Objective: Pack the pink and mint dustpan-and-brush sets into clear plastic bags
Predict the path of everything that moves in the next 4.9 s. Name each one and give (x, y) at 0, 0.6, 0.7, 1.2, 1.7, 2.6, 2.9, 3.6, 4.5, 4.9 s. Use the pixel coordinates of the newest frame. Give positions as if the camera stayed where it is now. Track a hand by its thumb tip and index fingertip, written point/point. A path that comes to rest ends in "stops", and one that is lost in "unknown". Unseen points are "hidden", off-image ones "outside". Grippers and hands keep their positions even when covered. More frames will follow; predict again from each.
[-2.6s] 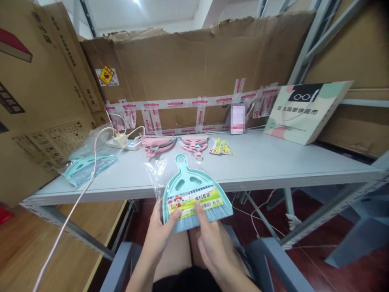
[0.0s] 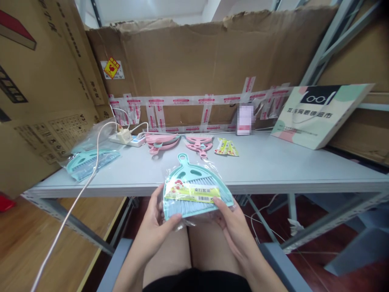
mint dustpan-and-brush set with label: (196, 191) (195, 177) (195, 175) (187, 172) (184, 170) (195, 157) (237, 150) (277, 142) stops
clear plastic bag: (196, 193) (194, 185) (194, 182) (187, 174) (184, 172) (196, 161) (235, 153) (278, 144) stops
pink dustpan: (162, 139) (162, 139) (162, 139) (162, 139) (162, 139) (162, 139) (162, 139) (162, 139) (185, 156) (184, 161)
left hand: (183, 210)/(165, 184) (172, 225)/(164, 181) (175, 219)/(171, 184) (169, 181)/(174, 182) (165, 176)/(155, 167) (170, 172)/(167, 160) (176, 167)/(172, 155) (157, 142)/(153, 136) (180, 124)/(183, 122) (179, 132)/(182, 129)
right hand: (214, 196)/(215, 189) (217, 186)/(218, 190) (217, 185)/(216, 190) (206, 191)/(204, 184) (208, 172)/(206, 165) (220, 162)/(218, 160) unknown

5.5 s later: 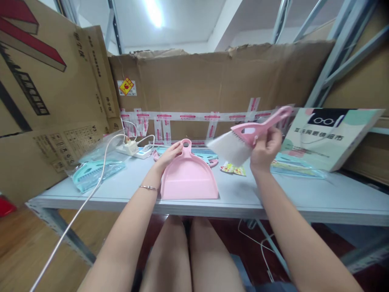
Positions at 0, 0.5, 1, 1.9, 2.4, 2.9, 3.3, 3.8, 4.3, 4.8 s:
pink dustpan: (189, 176) (183, 177) (182, 173) (194, 178) (193, 177) (192, 165) (188, 160) (190, 161) (189, 160) (188, 157)
pink brush: (246, 136) (187, 170) (183, 167) (194, 172) (192, 172) (191, 160) (187, 157) (189, 158) (187, 157) (185, 153)
yellow-green label card: hidden hidden hidden hidden hidden hidden (235, 165) (235, 162) (224, 153) (190, 168)
left hand: (185, 144)/(187, 141) (185, 144)/(187, 140) (187, 148)/(186, 135) (194, 161)/(191, 166) (194, 162)/(184, 165) (191, 155)/(193, 153) (187, 152)/(187, 151) (188, 153)/(188, 150) (188, 153)/(188, 150) (186, 149)/(186, 146)
right hand: (261, 131)/(256, 128) (192, 157)/(189, 156) (189, 154)/(189, 153) (197, 155)/(200, 165) (194, 156)/(199, 166) (195, 154)/(195, 153) (235, 150)/(238, 154) (233, 156)/(238, 160) (229, 143)/(230, 143) (201, 159)/(208, 161)

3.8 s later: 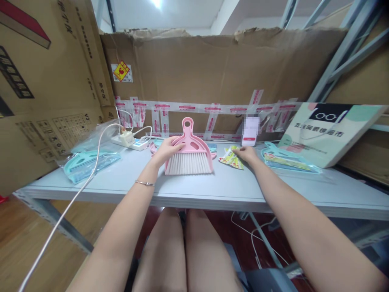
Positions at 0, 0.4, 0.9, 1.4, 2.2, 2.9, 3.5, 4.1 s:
pink dustpan: (189, 153) (188, 153) (187, 149) (190, 151) (191, 146) (192, 155) (220, 166) (227, 166)
pink brush: (189, 149) (188, 149) (186, 144) (189, 146) (188, 141) (191, 149) (218, 159) (224, 159)
yellow-green label card: (233, 156) (226, 146) (189, 161) (192, 160) (194, 150) (198, 157) (229, 170) (235, 171)
clear plastic bag: hidden hidden hidden hidden hidden (103, 134) (177, 143) (160, 145)
left hand: (187, 145)/(187, 142) (186, 145)/(187, 143) (185, 141)/(184, 139) (190, 156)/(190, 144) (189, 149)/(187, 139) (103, 124)/(95, 124) (156, 150)/(158, 151) (154, 155)/(159, 152)
right hand: (232, 150)/(237, 154) (231, 135)/(232, 135) (200, 151)/(207, 154) (203, 151)/(209, 155) (197, 152)/(202, 151) (197, 155)/(200, 154) (224, 168)/(226, 165) (231, 169)/(234, 166)

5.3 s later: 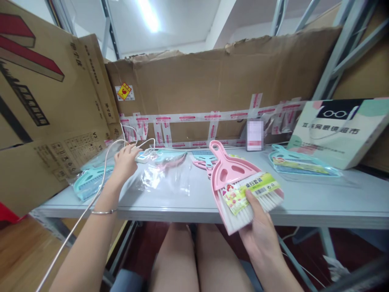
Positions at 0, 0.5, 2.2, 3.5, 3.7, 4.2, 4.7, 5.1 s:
pink dustpan: (241, 186) (232, 198) (202, 164) (198, 172) (198, 171) (198, 168) (199, 163) (196, 166)
pink brush: (236, 177) (226, 188) (200, 159) (197, 167) (196, 166) (196, 163) (198, 159) (195, 162)
yellow-green label card: (250, 192) (239, 202) (205, 170) (197, 176) (196, 175) (197, 175) (198, 168) (198, 173)
clear plastic bag: (161, 174) (170, 170) (196, 149) (200, 175) (199, 175) (199, 172) (199, 169) (198, 176)
left hand: (135, 158)/(144, 152) (167, 170)/(171, 171) (177, 151)/(185, 154) (187, 186)/(185, 179) (186, 184)/(185, 179) (190, 190)/(187, 178) (186, 173)/(185, 173) (182, 200)/(181, 170)
right hand: (244, 189)/(249, 183) (234, 198)/(237, 191) (205, 166)/(208, 163) (227, 183)/(229, 188) (227, 181)/(230, 171) (213, 179)/(217, 177) stops

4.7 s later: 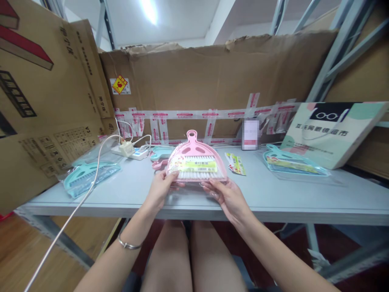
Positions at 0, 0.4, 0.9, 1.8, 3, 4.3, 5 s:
pink dustpan: (196, 161) (194, 164) (190, 167) (191, 164) (299, 160) stops
pink brush: (195, 157) (192, 159) (189, 162) (191, 159) (296, 156) stops
yellow-green label card: (194, 166) (195, 171) (191, 175) (191, 178) (300, 168) stops
clear plastic bag: (196, 167) (195, 174) (192, 173) (191, 168) (301, 163) stops
mint dustpan: (162, 152) (162, 152) (162, 152) (162, 152) (162, 152) (152, 137) (191, 158)
left hand: (183, 171)/(181, 171) (178, 198)/(178, 167) (175, 178)/(173, 179) (177, 183)/(175, 170) (173, 175)/(173, 173) (136, 133)/(123, 126) (189, 129)/(194, 123)
right hand: (208, 178)/(211, 175) (208, 177)/(212, 178) (217, 185)/(212, 171) (207, 179)/(208, 170) (321, 168)/(324, 163) (329, 158)/(337, 153) (202, 151)/(201, 148)

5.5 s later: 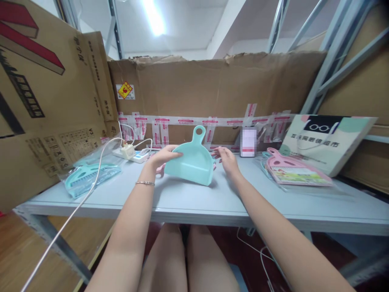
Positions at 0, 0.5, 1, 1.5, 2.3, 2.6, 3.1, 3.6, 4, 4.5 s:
mint dustpan: (191, 161) (190, 179) (184, 169) (186, 157) (196, 136) (196, 136) (196, 136) (195, 138) (193, 138) (190, 139)
mint brush: hidden hidden (227, 145) (216, 154) (192, 153) (193, 155) (194, 154) (194, 155) (191, 150) (189, 150)
left hand: (184, 156)/(187, 152) (185, 163)/(189, 158) (182, 155)/(186, 151) (182, 149)/(188, 144) (194, 149)/(194, 143) (193, 149)/(194, 147) (192, 147)/(195, 148) (191, 147)/(192, 147) (185, 145)/(185, 144) (183, 145)/(184, 144)

